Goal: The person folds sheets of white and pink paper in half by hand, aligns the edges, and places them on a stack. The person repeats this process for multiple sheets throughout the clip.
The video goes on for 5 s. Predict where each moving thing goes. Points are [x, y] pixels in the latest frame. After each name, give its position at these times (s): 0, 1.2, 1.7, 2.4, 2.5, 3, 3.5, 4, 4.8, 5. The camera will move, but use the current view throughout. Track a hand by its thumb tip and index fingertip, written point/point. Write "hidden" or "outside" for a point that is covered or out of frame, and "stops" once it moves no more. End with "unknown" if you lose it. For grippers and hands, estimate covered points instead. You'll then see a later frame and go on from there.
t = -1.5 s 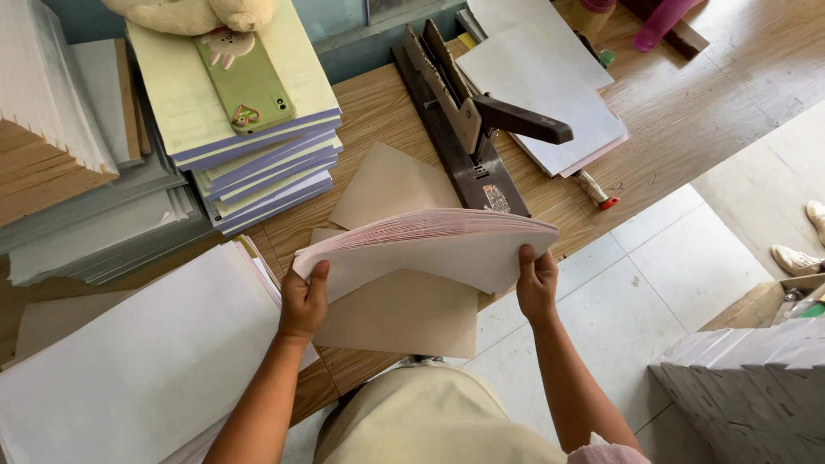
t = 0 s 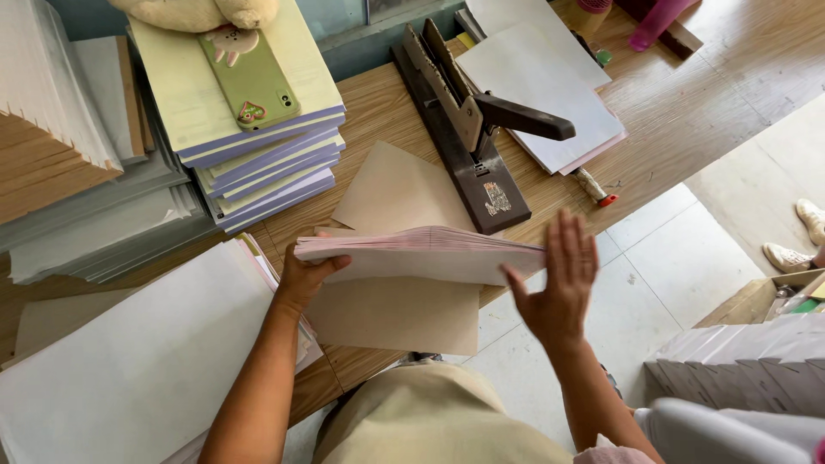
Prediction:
sheaf of white and pink paper: [419, 255] [420, 253] [424, 234] [429, 258] [433, 242] [412, 288] [411, 290] [418, 287] [412, 272] [404, 244]
left hand: [357, 262]/[339, 253] [358, 262]/[339, 251] [351, 245]/[334, 238] [362, 260]/[341, 247] [366, 243]/[348, 237] [349, 255]/[327, 248] [317, 260]/[299, 274] [295, 299]/[278, 314] [317, 266]/[317, 257] [301, 263]/[288, 249]
right hand: [500, 264]/[539, 222] [512, 249]/[511, 235] [520, 244]/[521, 239] [501, 277]/[506, 269] [500, 268]/[504, 264] [472, 293]/[485, 290] [473, 314]/[474, 310] [479, 312]/[487, 302] [491, 300]/[483, 286] [481, 276]/[479, 259]

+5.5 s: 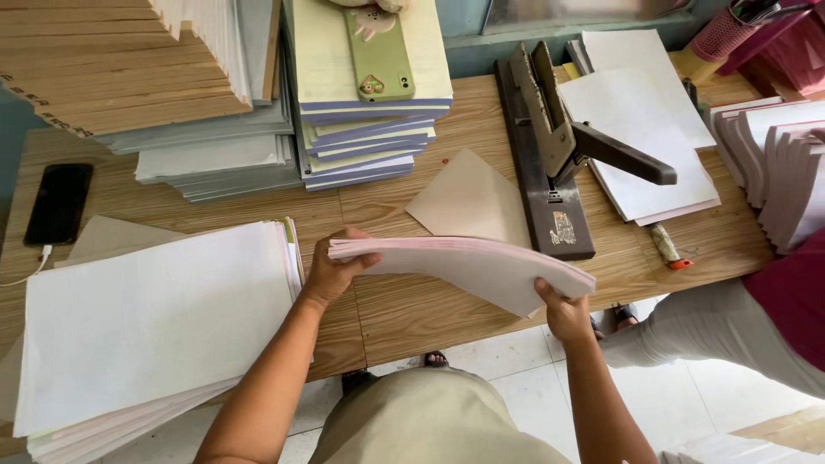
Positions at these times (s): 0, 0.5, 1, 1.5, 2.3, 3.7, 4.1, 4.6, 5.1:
sheaf of white and pink paper: [462, 263] [465, 269] [444, 288] [313, 222] [200, 262] [213, 179] [207, 189] [196, 195] [179, 195]
heavy-duty black stapler: [547, 148] [547, 148] [547, 148] [553, 152] [541, 171] [503, 153] stops
brown paper sheet: [470, 206] [470, 206] [470, 206] [470, 206] [470, 206] [437, 215] [433, 216] [438, 216] [417, 272]
left hand: [383, 256]/[370, 241] [379, 252]/[380, 235] [419, 272]/[420, 267] [269, 266]/[261, 247] [194, 343]/[175, 335] [180, 296]/[165, 257] [174, 308]/[157, 267] [164, 317]/[147, 274] [144, 317]/[120, 263]
right hand: [537, 278]/[539, 265] [542, 285]/[540, 278] [565, 308]/[573, 250] [545, 253]/[573, 236] [580, 182]/[589, 189] [440, 284]/[452, 246] [446, 285]/[433, 252] [449, 283]/[444, 265] [404, 337]/[392, 331]

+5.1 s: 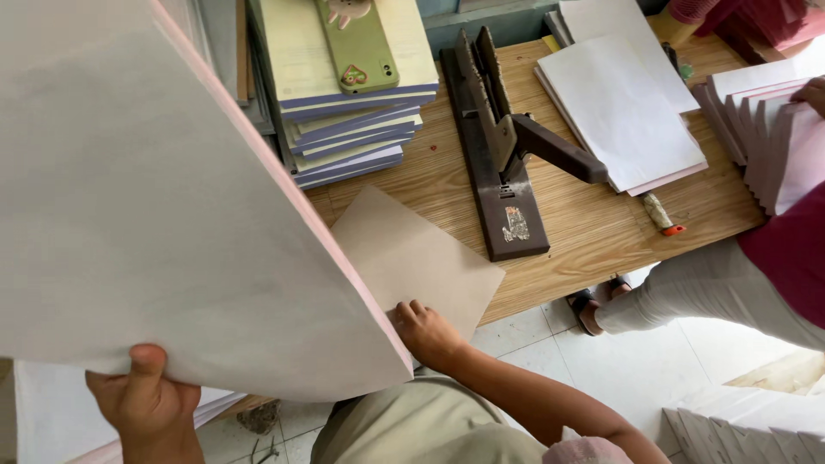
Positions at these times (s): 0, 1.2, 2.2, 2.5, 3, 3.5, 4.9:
sheaf of white and pink paper: [161, 213] [442, 221] [447, 234] [444, 227] [441, 233] [463, 246] [459, 251]
brown paper sheet: [415, 264] [423, 330] stops
left hand: [141, 346]/[107, 291] [382, 256]/[369, 260] [395, 271]/[379, 275] [397, 274]/[380, 276] [397, 262]/[376, 253] [404, 263]/[394, 244] [402, 270]/[397, 252]
right hand: [408, 330]/[396, 325] [463, 254]/[463, 252] [458, 266]/[462, 257] [450, 279]/[452, 269] [468, 265]/[472, 257] [494, 252]/[494, 242] [485, 275]/[498, 248]

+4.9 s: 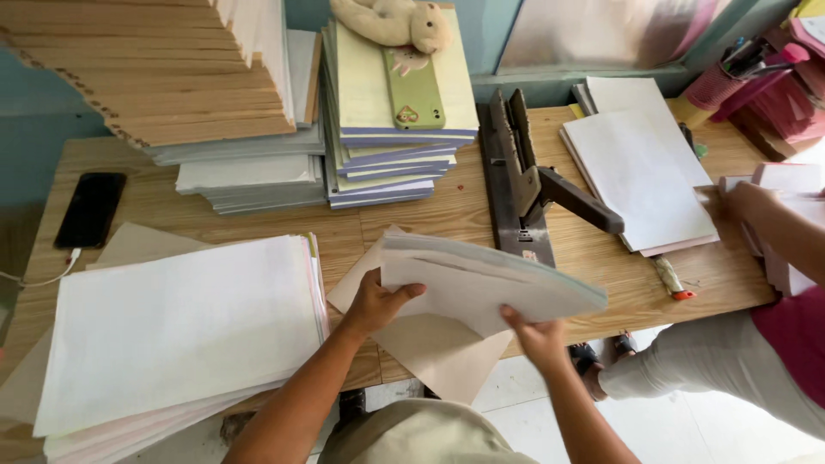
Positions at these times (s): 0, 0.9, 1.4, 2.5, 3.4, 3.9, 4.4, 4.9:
sheaf of white and pink paper: [480, 284] [526, 315] [499, 334] [497, 340] [495, 339] [497, 335] [489, 333] [488, 341]
left hand: [425, 294]/[422, 276] [403, 319]/[392, 306] [426, 331]/[414, 319] [397, 349]/[400, 327] [406, 340]/[397, 322] [403, 339]/[397, 323] [390, 334]/[388, 325] [395, 337]/[392, 327]
right hand: [502, 311]/[516, 287] [633, 324]/[646, 324] [581, 338]/[583, 324] [560, 332]/[571, 307] [569, 331]/[593, 321] [570, 329]/[593, 318] [563, 324]/[574, 317] [561, 336]/[612, 282]

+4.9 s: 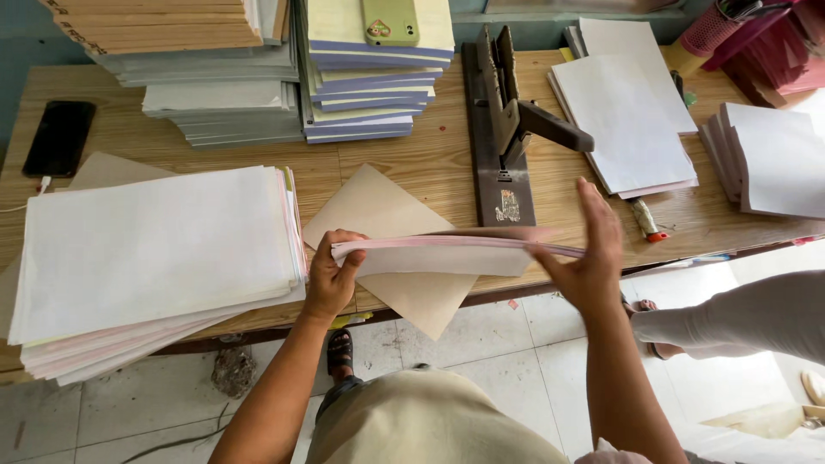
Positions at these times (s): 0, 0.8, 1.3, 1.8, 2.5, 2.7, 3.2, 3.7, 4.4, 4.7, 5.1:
sheaf of white and pink paper: [451, 253] [433, 254] [450, 218] [429, 241] [416, 262] [415, 264] [414, 263] [418, 261] [419, 261] [418, 261] [446, 264]
left hand: [360, 251]/[359, 243] [364, 237]/[356, 227] [383, 240]/[381, 225] [377, 219]/[374, 228] [370, 238]/[366, 250] [368, 278]/[367, 288] [370, 300]/[372, 310] [377, 293]/[375, 300] [378, 290]/[374, 298] [367, 296]/[368, 307] [389, 280]/[385, 285]
right hand: [522, 247]/[573, 189] [488, 242]/[484, 227] [509, 228]/[514, 229] [470, 242]/[471, 246] [445, 266]/[450, 264] [446, 269]/[451, 266] [444, 269]/[451, 263] [451, 269]/[458, 263] [449, 269]/[454, 263] [444, 267]/[452, 261] [473, 277]/[479, 277]

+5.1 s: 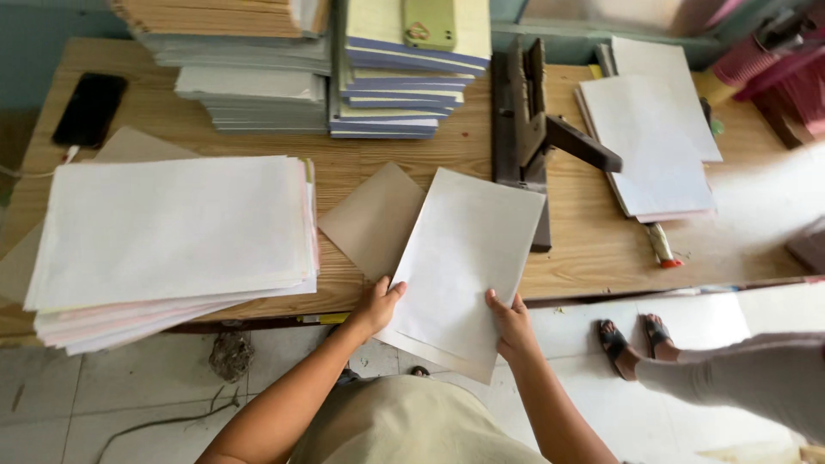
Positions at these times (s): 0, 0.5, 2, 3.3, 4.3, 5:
sheaf of white and pink paper: [462, 271] [459, 267] [462, 261] [479, 210] [467, 241] [469, 243]
brown paper sheet: hidden hidden hidden [475, 236] [464, 251] [467, 252]
left hand: [403, 281]/[398, 285] [407, 257]/[398, 260] [403, 266]/[391, 235] [452, 183]/[465, 171] [386, 237]/[379, 220] [393, 241]/[384, 220]
right hand: [487, 286]/[493, 286] [483, 287]/[489, 290] [502, 279]/[497, 280] [543, 261]/[511, 257] [540, 263]/[547, 257] [546, 265]/[556, 260]

